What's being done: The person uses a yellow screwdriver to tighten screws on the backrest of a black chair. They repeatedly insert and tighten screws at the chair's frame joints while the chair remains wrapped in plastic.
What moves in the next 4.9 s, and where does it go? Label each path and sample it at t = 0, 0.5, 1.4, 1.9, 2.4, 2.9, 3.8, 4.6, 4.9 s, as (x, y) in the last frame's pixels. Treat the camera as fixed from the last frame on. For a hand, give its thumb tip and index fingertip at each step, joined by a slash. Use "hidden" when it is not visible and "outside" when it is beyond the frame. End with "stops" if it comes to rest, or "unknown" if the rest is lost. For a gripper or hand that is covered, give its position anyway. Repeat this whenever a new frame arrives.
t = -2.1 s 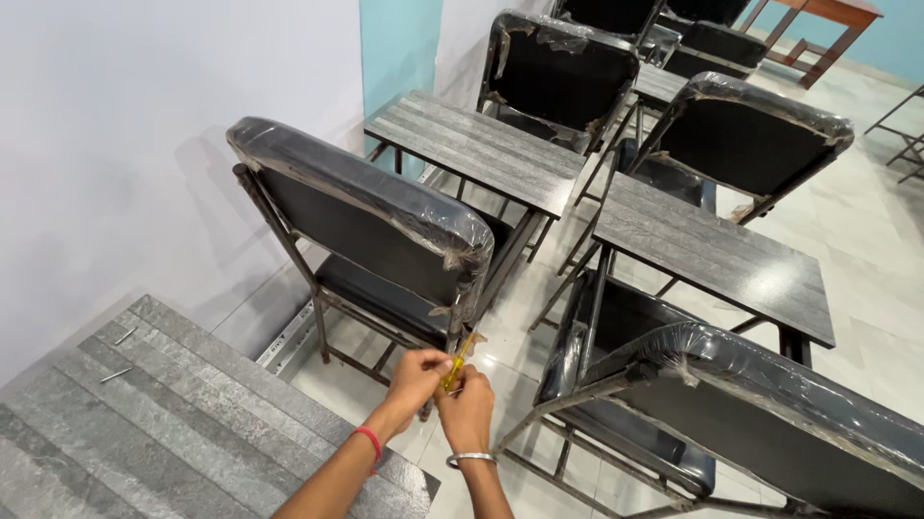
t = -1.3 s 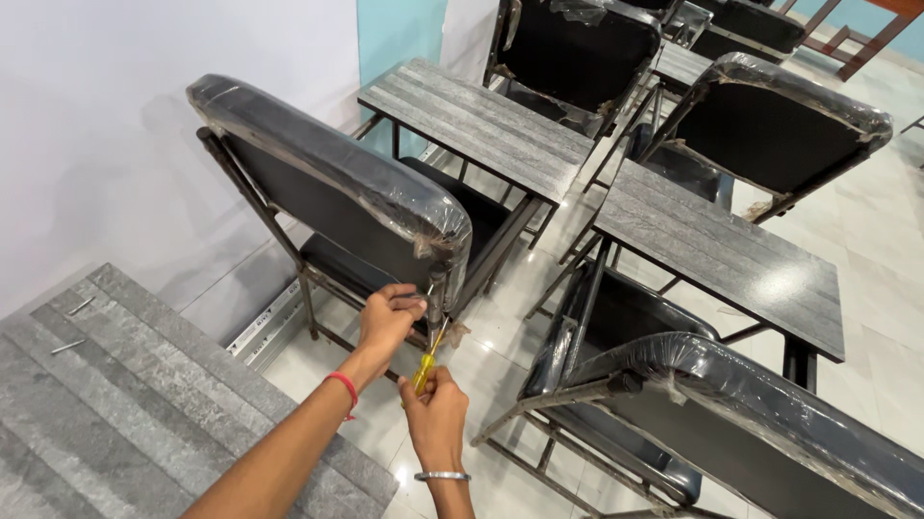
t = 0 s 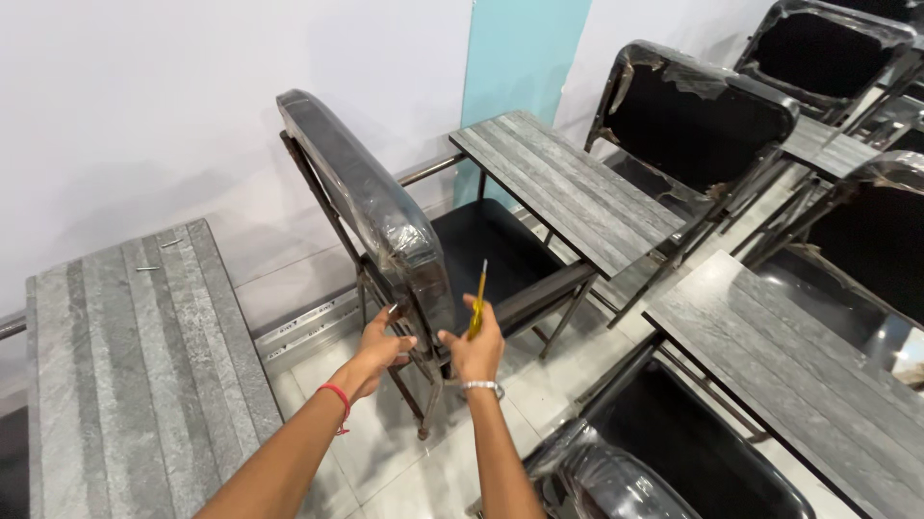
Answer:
yellow screwdriver: (476, 308) (454, 281) (453, 289) (455, 284) (454, 284) (455, 282) (450, 290) (432, 371) (415, 384)
left hand: (414, 340)/(401, 305) (416, 338)/(407, 308) (398, 329)/(389, 319) (391, 315)/(397, 319) (384, 301)/(394, 322) (389, 304)/(399, 319) (389, 310)/(396, 320) (399, 319)/(394, 314) (405, 314)/(408, 319)
right hand: (439, 337)/(467, 301) (423, 316)/(450, 269) (419, 316)/(447, 278) (424, 317)/(451, 280) (420, 318)/(448, 281) (420, 317)/(448, 280) (417, 321)/(446, 286) (402, 368)/(407, 367) (388, 379)/(394, 379)

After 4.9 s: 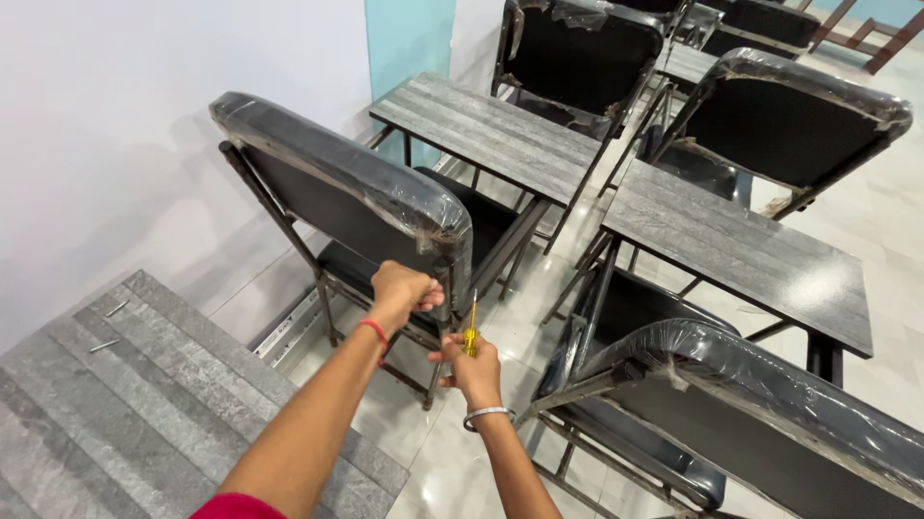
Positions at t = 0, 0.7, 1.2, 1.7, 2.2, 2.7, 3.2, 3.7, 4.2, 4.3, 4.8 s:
yellow screwdriver: (471, 333) (435, 331) (427, 334) (441, 336) (427, 339) (414, 334) (413, 330) (407, 324) (401, 331) (400, 330) (417, 321)
left hand: (434, 278)/(437, 282) (417, 290)/(427, 291) (420, 281)/(428, 285) (436, 281)/(443, 293) (421, 278)/(431, 288) (430, 310)/(432, 313) (429, 307)/(432, 307) (407, 299)/(415, 309) (403, 302)/(412, 316) (403, 305)/(409, 323) (397, 318)/(407, 335)
right hand: (447, 337)/(447, 338) (423, 337)/(419, 347) (414, 334)/(412, 342) (429, 337)/(425, 347) (416, 336)/(414, 348) (399, 334)/(414, 335) (397, 330)/(410, 326) (392, 320)/(393, 326) (412, 319)/(394, 326) (412, 320)/(400, 326) (408, 318)/(407, 331)

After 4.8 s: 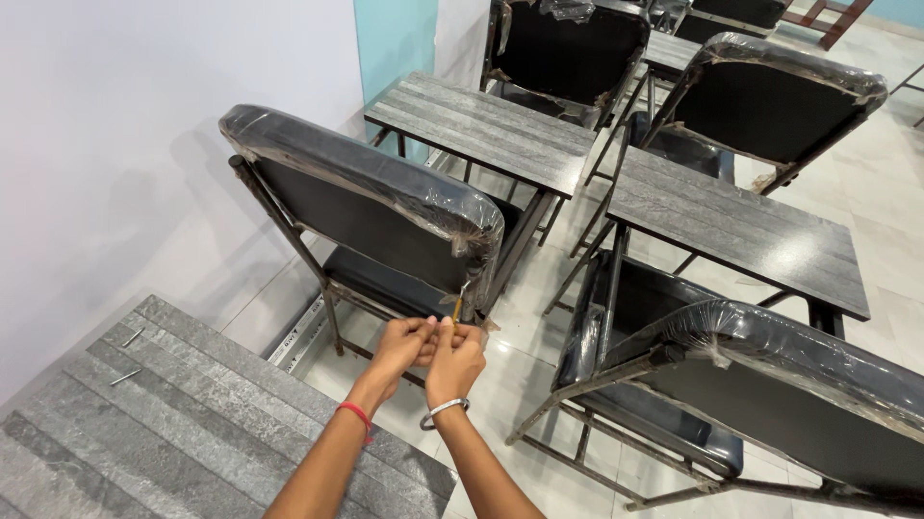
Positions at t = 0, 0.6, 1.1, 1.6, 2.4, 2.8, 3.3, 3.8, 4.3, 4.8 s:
yellow screwdriver: (453, 319) (450, 320) (445, 319) (435, 335) (432, 335) (436, 337) (428, 329) (433, 329) (449, 339) (436, 328)
left hand: (432, 318)/(443, 333) (429, 333)/(433, 348) (420, 350)/(423, 358) (431, 356)/(429, 353) (426, 351)/(421, 345) (427, 343)/(443, 357) (421, 347)/(416, 342) (429, 348)/(428, 349) (445, 350)/(450, 357) (429, 347)/(421, 347)
right hand: (447, 316)/(446, 329) (446, 320)/(444, 327) (446, 310)/(434, 312) (451, 302)/(434, 314) (447, 301)/(440, 308) (448, 305)/(442, 311) (445, 301)/(435, 307) (449, 301)/(437, 302) stops

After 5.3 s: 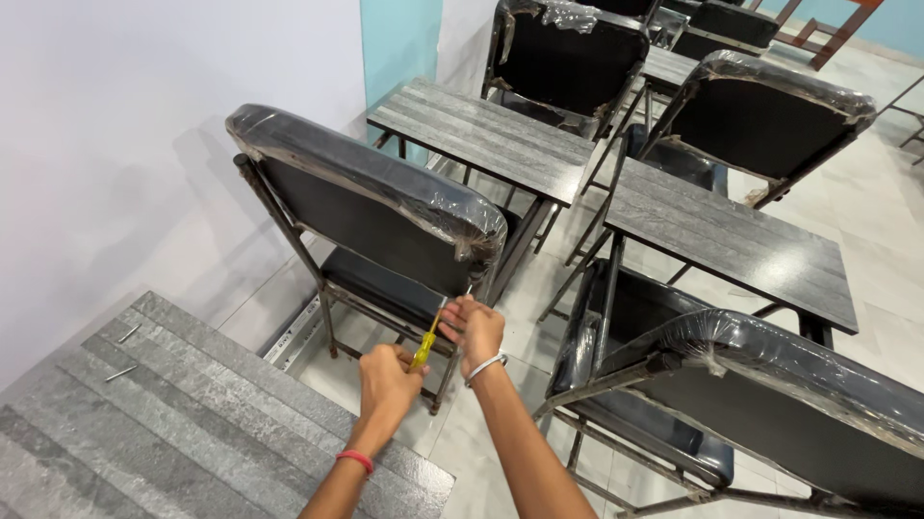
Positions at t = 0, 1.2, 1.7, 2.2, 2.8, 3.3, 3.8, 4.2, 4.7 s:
yellow screwdriver: (426, 345) (415, 324) (419, 325) (420, 326) (418, 325) (404, 345) (407, 340) (423, 307) (435, 295)
left hand: (427, 368)/(415, 364) (423, 348)/(416, 347) (425, 350)/(419, 349) (427, 351)/(418, 349) (429, 350)/(421, 348) (432, 359)/(423, 347) (433, 347)/(432, 341) (437, 315)/(454, 310) (462, 293)/(456, 297)
right hand: (465, 300)/(456, 302) (462, 286)/(471, 300) (475, 291)/(462, 286) (461, 287)/(463, 293) (469, 294)/(468, 293) (466, 294)/(471, 299) (474, 293)/(467, 290) (464, 295)/(476, 300) (461, 299)/(476, 301)

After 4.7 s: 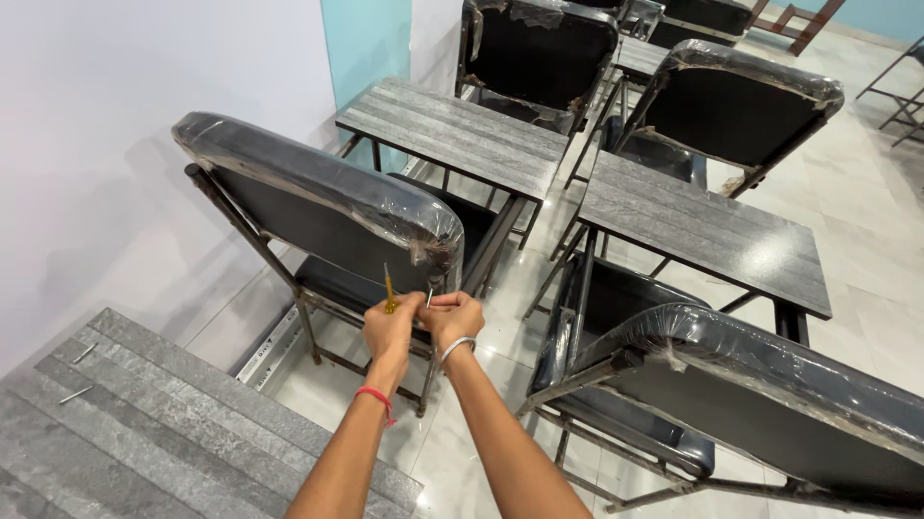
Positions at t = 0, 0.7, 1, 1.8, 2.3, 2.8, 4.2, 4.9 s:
yellow screwdriver: (390, 300) (427, 295) (396, 312) (404, 297) (399, 323) (394, 315) (402, 299) (402, 302)
silver screw: hidden (471, 334) (460, 350) (453, 356) (455, 358) (458, 344) hidden hidden
left hand: (417, 296)/(413, 301) (431, 302)/(428, 298) (427, 300)/(435, 297) (428, 296)/(428, 308) (411, 309)/(420, 317) (419, 304)/(425, 307) (427, 299)/(430, 297) (427, 300)/(429, 299)
right hand: (419, 302)/(435, 303) (455, 333)/(461, 316) (458, 339)/(462, 323) (452, 341)/(449, 328) (453, 341)/(452, 329) (460, 321)/(462, 310) (428, 255)/(446, 209) (431, 253)/(446, 207)

